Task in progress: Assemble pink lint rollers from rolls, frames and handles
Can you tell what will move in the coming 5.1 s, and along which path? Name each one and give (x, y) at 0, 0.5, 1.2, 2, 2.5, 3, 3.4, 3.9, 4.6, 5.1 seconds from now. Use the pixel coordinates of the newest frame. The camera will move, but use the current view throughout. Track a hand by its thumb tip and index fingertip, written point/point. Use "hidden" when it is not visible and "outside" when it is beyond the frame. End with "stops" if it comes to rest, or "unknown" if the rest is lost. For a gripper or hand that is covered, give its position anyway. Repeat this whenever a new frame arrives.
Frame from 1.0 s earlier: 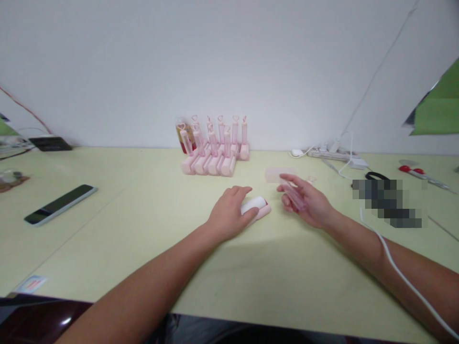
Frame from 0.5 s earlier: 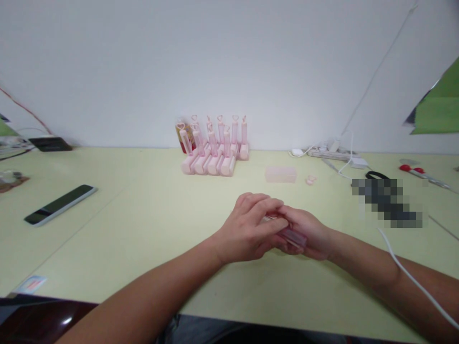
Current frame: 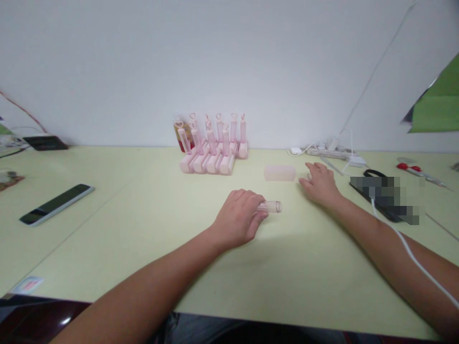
translucent pink handle tube: (266, 206) (259, 205) (259, 207) (265, 219) (266, 220) (265, 218) (260, 213) (257, 211) (290, 198) (291, 194)
pink heart-loop end cap: (308, 177) (282, 189) (277, 202) (280, 217) (281, 219) (276, 216) (274, 211) (276, 210) (332, 187) (333, 194)
left hand: (264, 215)/(263, 206) (264, 213)/(258, 203) (263, 217)/(262, 203) (266, 229)/(268, 210) (267, 231)/(268, 213) (268, 227)/(266, 211) (264, 221)/(260, 209) (261, 220)/(265, 204) (253, 206)/(260, 202) (253, 206)/(257, 210)
right hand: (300, 179)/(303, 167) (281, 191)/(279, 187) (274, 207)/(280, 216) (277, 222)/(288, 229) (276, 225)/(289, 230) (275, 213)/(287, 225) (271, 214)/(271, 214) (274, 218)/(267, 212) (312, 191)/(296, 190) (308, 197)/(295, 186)

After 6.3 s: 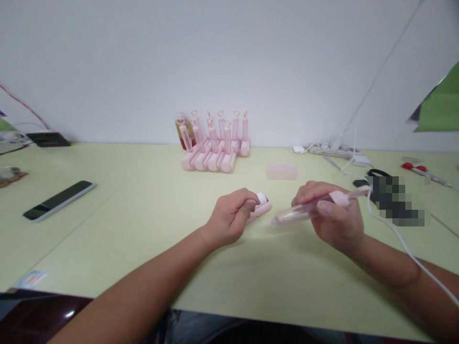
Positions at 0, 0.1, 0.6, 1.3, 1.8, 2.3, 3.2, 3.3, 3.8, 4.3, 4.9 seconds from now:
translucent pink handle tube: (300, 214) (313, 206) hidden hidden hidden hidden (297, 226) (297, 226) hidden hidden hidden
pink heart-loop end cap: (345, 197) (333, 195) (296, 218) (302, 224) (302, 227) (302, 221) (289, 218) (290, 218) (291, 217) (292, 216) (292, 213)
left hand: (255, 205)/(257, 213) (257, 208)/(258, 217) (273, 231)/(268, 239) (278, 230)/(266, 247) (279, 234)/(266, 250) (273, 222)/(261, 238) (276, 231)/(263, 242) stops
right hand: (312, 205)/(304, 204) (304, 206)/(304, 210) (278, 225)/(277, 224) (282, 228)/(281, 229) (283, 232)/(282, 232) (283, 227)/(281, 225) (280, 226)/(279, 225) (281, 226)/(279, 225) (281, 226)/(282, 225) stops

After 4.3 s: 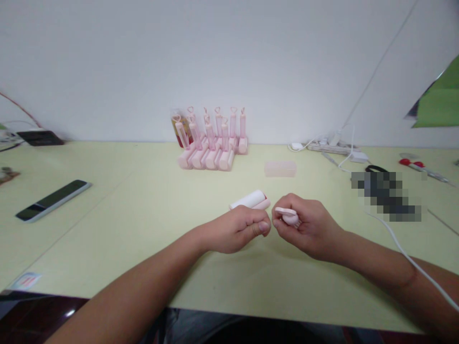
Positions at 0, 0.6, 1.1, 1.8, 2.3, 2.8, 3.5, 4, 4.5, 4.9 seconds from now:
translucent pink handle tube: hidden hidden hidden (295, 206) (275, 184) (270, 187) (261, 193) (265, 215) stops
pink heart-loop end cap: (288, 214) (288, 211) (290, 208) (305, 176) (302, 181) (296, 187) hidden hidden hidden hidden
pink roller frame with white roll: (250, 202) (250, 202) (250, 202) (252, 203) (238, 193) (234, 188) (230, 188) (246, 206) (244, 205) (246, 208)
left hand: (272, 228)/(259, 239) (271, 230)/(260, 240) (269, 229)/(261, 240) (256, 211)/(248, 197) (242, 192)/(237, 190) (238, 186)/(240, 180) (242, 191)/(235, 177) (253, 204)/(253, 193) (250, 200)/(252, 188) (254, 204)/(254, 193)
right hand: (277, 223)/(279, 222) (274, 223)/(277, 220) (275, 221)/(277, 216) (297, 175)/(291, 188) (298, 172)/(299, 180) (295, 176)/(296, 184) (273, 200)/(274, 200) (265, 226)/(256, 219) (269, 230)/(258, 215) (265, 220)/(257, 219)

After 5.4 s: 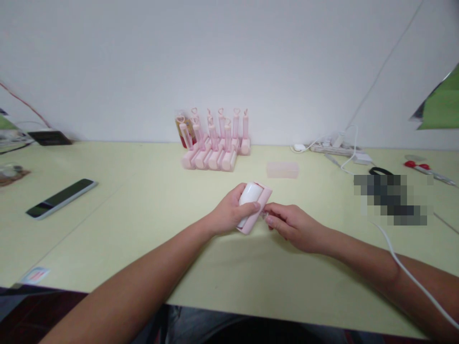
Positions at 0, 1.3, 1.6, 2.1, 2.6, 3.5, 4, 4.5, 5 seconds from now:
translucent pink handle tube: (268, 216) (274, 221) (286, 209) (272, 200) (259, 190) (255, 195) (256, 195) (258, 195) (243, 169)
pink heart-loop end cap: hidden (311, 252) (289, 231) (272, 225) (257, 218) hidden hidden hidden (225, 153)
pink roller frame with white roll: (252, 207) (257, 208) (281, 173) (274, 168) (265, 159) (278, 182) (279, 184) (279, 185) (259, 186)
translucent pink roller cover: (283, 170) (283, 170) (284, 171) (285, 173) (286, 174) (293, 173) (287, 177) (284, 181) (266, 187)
left hand: (261, 205)/(257, 194) (267, 209)/(261, 194) (255, 189)/(261, 193) (277, 215)/(274, 214) (262, 202)/(262, 200) (251, 197)/(253, 203) (251, 197)/(253, 203) (254, 198)/(255, 203) (242, 155)/(233, 155)
right hand: (267, 220)/(260, 221) (265, 221)/(270, 229) (281, 187)/(276, 192) (283, 189)/(277, 175) (296, 182)/(292, 168) (298, 177)/(291, 168) (292, 183)/(284, 171) (286, 186)/(278, 176) (293, 170)/(284, 172)

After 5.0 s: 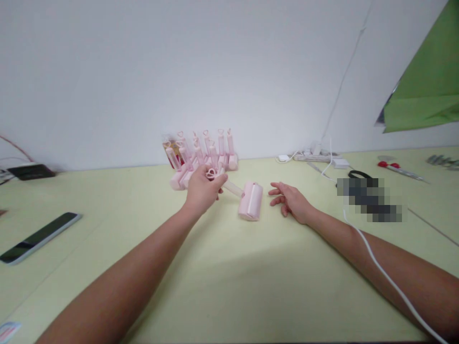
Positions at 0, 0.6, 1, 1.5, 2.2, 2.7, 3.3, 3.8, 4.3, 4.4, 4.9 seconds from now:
translucent pink handle tube: (231, 187) (230, 174) (230, 167) (230, 159) (230, 159) (230, 159) (230, 159) (230, 159) (238, 166) (248, 169) (272, 181)
pink heart-loop end cap: (212, 174) (223, 134) (226, 139) (230, 145) (230, 145) (230, 145) (230, 145) (230, 145) (241, 151) (254, 155) (288, 174)
pink roller frame with white roll: (250, 202) (228, 177) (229, 176) (230, 178) (230, 178) (230, 178) (230, 178) (230, 178) (237, 187) (238, 190) (248, 190)
translucent pink roller cover: (255, 202) (228, 182) (229, 182) (230, 183) (230, 183) (230, 183) (230, 183) (230, 183) (237, 193) (237, 197) (233, 194)
left hand: (227, 176)/(219, 176) (231, 145)/(225, 138) (231, 149)/(221, 140) (235, 210)/(232, 209) (240, 213)/(233, 205) (240, 214)/(233, 205) (240, 215)/(234, 206) (240, 216)/(235, 205) (237, 213)/(232, 202) (232, 202)/(229, 196) (236, 197)/(235, 197)
right hand: (278, 184)/(271, 185) (274, 186)/(269, 187) (274, 186)/(269, 186) (271, 190)/(267, 187) (267, 204)/(265, 197) (270, 207)/(267, 199) (271, 209)/(267, 201) (241, 163)/(245, 158) (233, 174)/(235, 177) (239, 177)/(241, 180) (259, 183)/(258, 186)

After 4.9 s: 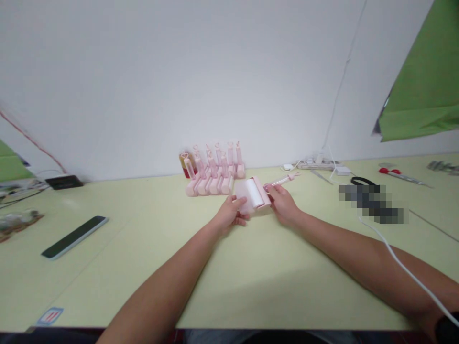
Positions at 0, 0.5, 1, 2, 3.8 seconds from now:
translucent pink handle tube: (278, 183) (278, 182) (272, 185) (267, 196) (254, 200)
pink heart-loop end cap: (293, 177) (285, 172) (278, 172) (279, 185) (254, 182)
pink roller frame with white roll: (257, 193) (268, 199) (263, 208) (250, 214) (254, 223)
translucent pink roller cover: (243, 197) (233, 199) stops
left hand: (246, 198)/(245, 199) (227, 205)/(229, 193) (226, 202)/(228, 189) (227, 188)/(225, 191) (212, 169)/(206, 163)
right hand: (267, 186)/(266, 188) (274, 186)/(272, 186) (267, 192)/(267, 190) (261, 195)/(261, 199) (223, 166)/(227, 155)

